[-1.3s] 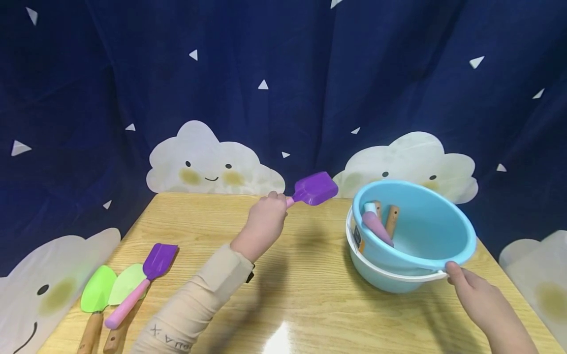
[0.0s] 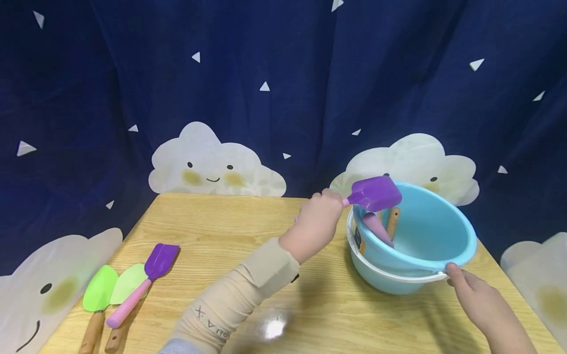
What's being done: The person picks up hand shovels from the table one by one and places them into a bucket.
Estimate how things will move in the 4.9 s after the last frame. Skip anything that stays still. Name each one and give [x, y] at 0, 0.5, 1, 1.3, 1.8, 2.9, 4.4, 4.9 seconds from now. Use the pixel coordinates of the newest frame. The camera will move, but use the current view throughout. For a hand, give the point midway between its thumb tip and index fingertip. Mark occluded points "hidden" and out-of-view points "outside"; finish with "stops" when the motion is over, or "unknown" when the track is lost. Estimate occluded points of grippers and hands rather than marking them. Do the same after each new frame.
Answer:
purple shovel with pink handle: [353, 199] [380, 202] [397, 211] [406, 219] [369, 219] hidden [387, 233] [387, 233]
left hand: [340, 208] [362, 216] [392, 239] [393, 229] [406, 242] [401, 246] [280, 221] [257, 236]

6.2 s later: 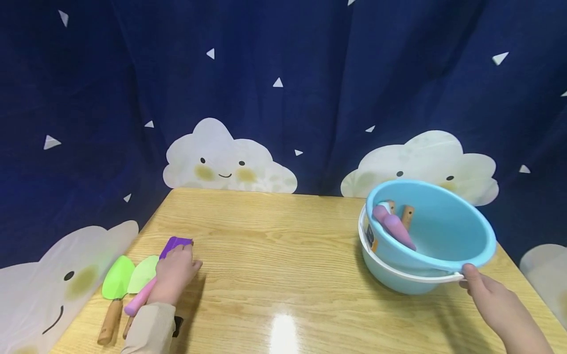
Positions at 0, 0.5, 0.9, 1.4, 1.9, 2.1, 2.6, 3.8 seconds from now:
purple shovel with pink handle: [157, 278] [165, 267] [164, 272] [164, 271] [171, 266] [181, 259] [205, 238] [255, 208]
left hand: [197, 257] [170, 274] [162, 277] [162, 280] [168, 275] [173, 270] [195, 251] [243, 219]

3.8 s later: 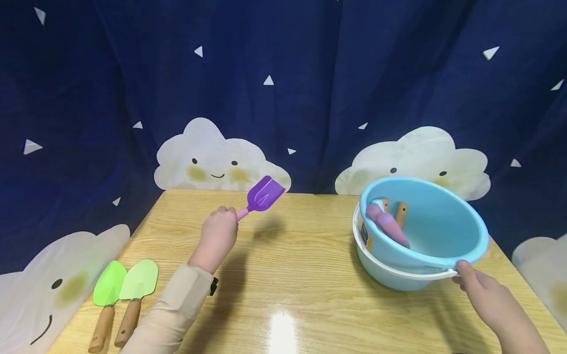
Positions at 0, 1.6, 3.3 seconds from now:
purple shovel with pink handle: [247, 209] [289, 192] [352, 192]
left hand: [236, 221] [272, 202] [332, 196]

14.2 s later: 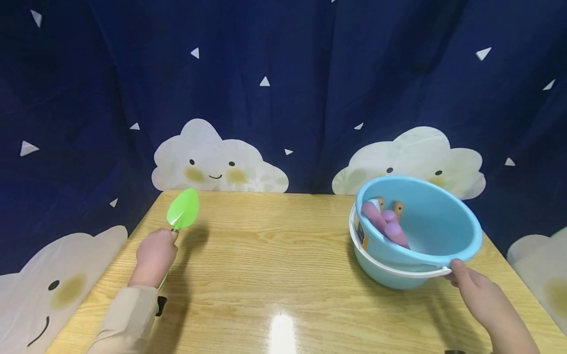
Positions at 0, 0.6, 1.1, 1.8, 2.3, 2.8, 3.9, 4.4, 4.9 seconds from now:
bright green trowel with wooden handle: [175, 230] [191, 224] [205, 217] [241, 204] [269, 197] [296, 192] [349, 196] [363, 200] [384, 207]
left hand: [175, 246] [190, 238] [204, 231] [239, 214] [264, 207] [288, 200] [335, 197] [349, 192] [374, 203]

